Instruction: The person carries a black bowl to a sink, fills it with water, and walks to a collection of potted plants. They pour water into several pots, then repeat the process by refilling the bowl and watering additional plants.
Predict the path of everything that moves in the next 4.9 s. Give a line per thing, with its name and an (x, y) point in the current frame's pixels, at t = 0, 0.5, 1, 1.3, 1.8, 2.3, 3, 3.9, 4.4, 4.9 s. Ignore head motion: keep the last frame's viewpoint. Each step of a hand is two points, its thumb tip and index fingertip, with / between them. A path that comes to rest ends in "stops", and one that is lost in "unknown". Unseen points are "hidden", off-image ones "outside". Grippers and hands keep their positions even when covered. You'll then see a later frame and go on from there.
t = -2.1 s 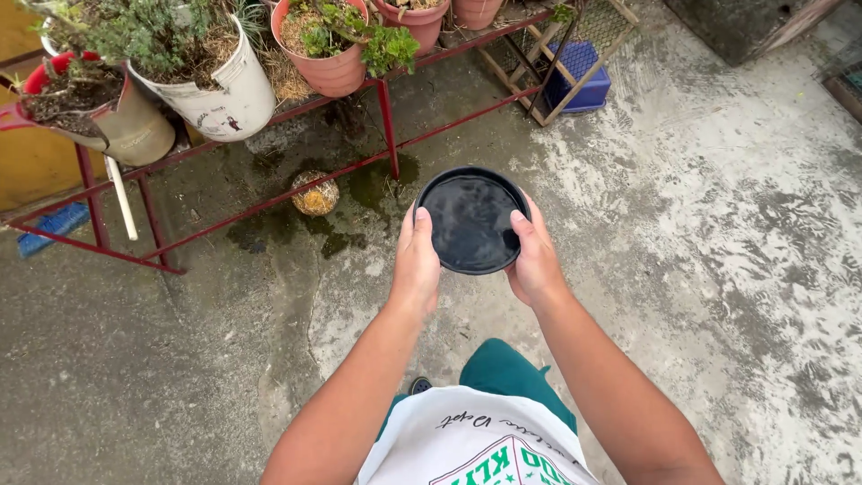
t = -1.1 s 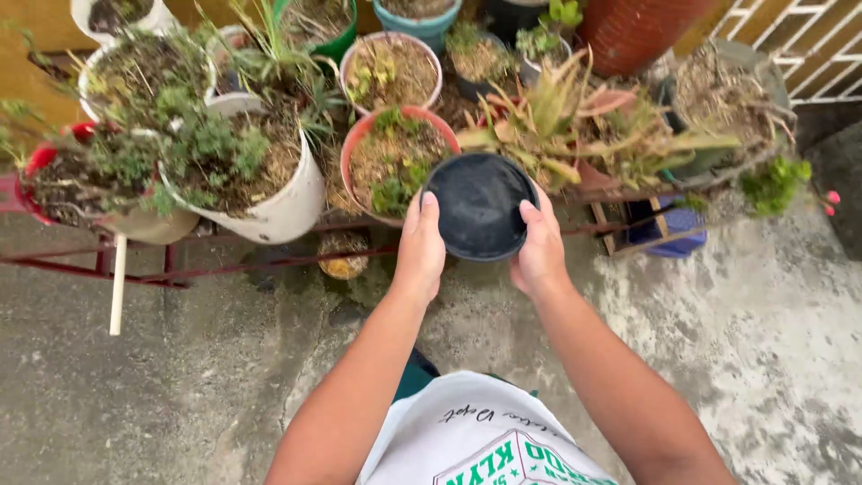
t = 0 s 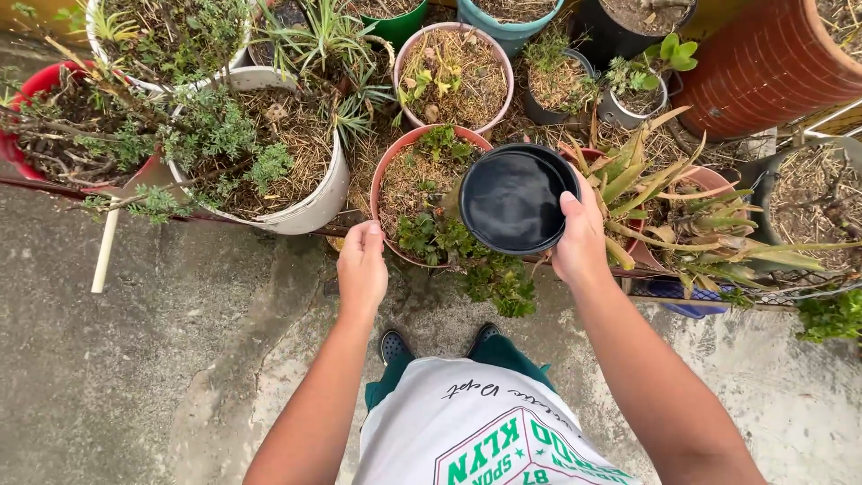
black plastic bowl: (519, 199) (540, 209) (529, 234) (514, 239) (523, 238) (463, 278) (379, 283) (388, 272) (381, 266) (547, 295)
left hand: (374, 229)/(378, 228) (386, 232)/(390, 233) (396, 244)/(399, 250) (392, 254)/(393, 259) (390, 263)/(393, 265) (409, 280)/(407, 248) (335, 277)/(328, 255) (348, 264)/(339, 244) (333, 257)/(323, 234) (512, 282)/(492, 257)
right hand: (568, 194)/(571, 164) (592, 209)/(595, 177) (579, 231)/(584, 201) (564, 236)/(569, 204) (574, 241)/(578, 210) (520, 271)/(522, 237) (420, 291)/(427, 267) (431, 282)/(423, 266) (524, 325)/(510, 308) (646, 321)/(622, 280)

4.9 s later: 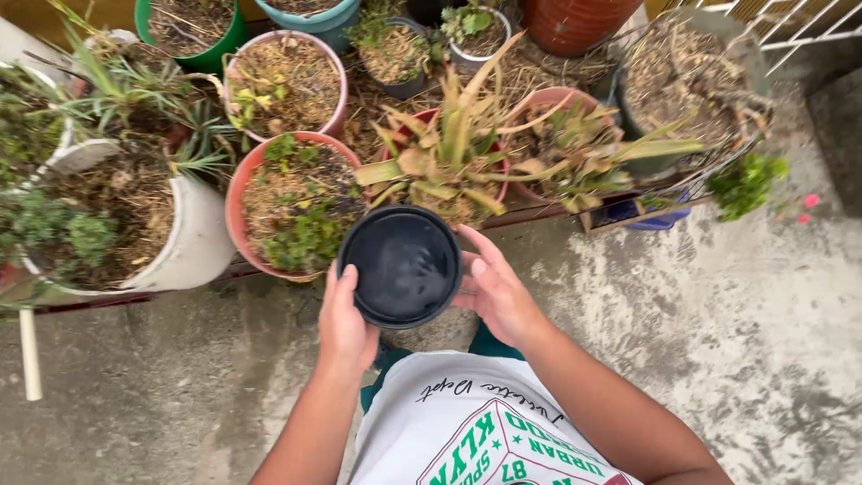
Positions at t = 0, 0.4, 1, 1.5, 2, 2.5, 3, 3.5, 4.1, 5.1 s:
black plastic bowl: (399, 267) (520, 220) (545, 20) (468, 7) (464, 32) (439, 13) outside (423, 6) outside outside
left hand: (347, 267)/(337, 248) (471, 224)/(466, 214) (401, 194)/(402, 190) (390, 136)/(386, 139) (394, 120)/(386, 121) (407, 108)/(398, 104) (408, 121)/(397, 111) (411, 109)/(401, 110) (417, 98)/(409, 93) (400, 50)/(392, 49)
right hand: (473, 262)/(463, 228) (561, 219)/(566, 176) (590, 15)/outside outside (492, 12)/outside outside outside outside outside outside

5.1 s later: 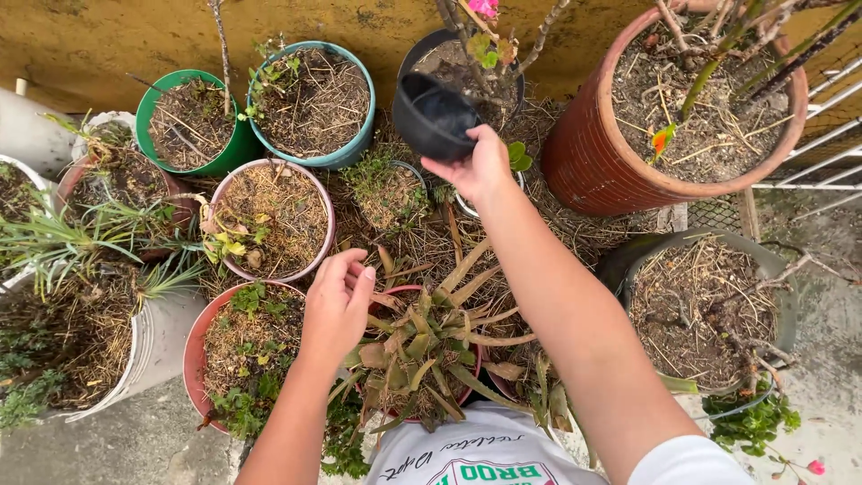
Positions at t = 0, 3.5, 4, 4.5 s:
black plastic bowl: (435, 119) hidden hidden (575, 10)
left hand: (369, 269)/(365, 255) (407, 301)/(399, 279) (409, 305)/(402, 281) (399, 336)/(395, 300)
right hand: (470, 130)/(461, 134) outside unknown

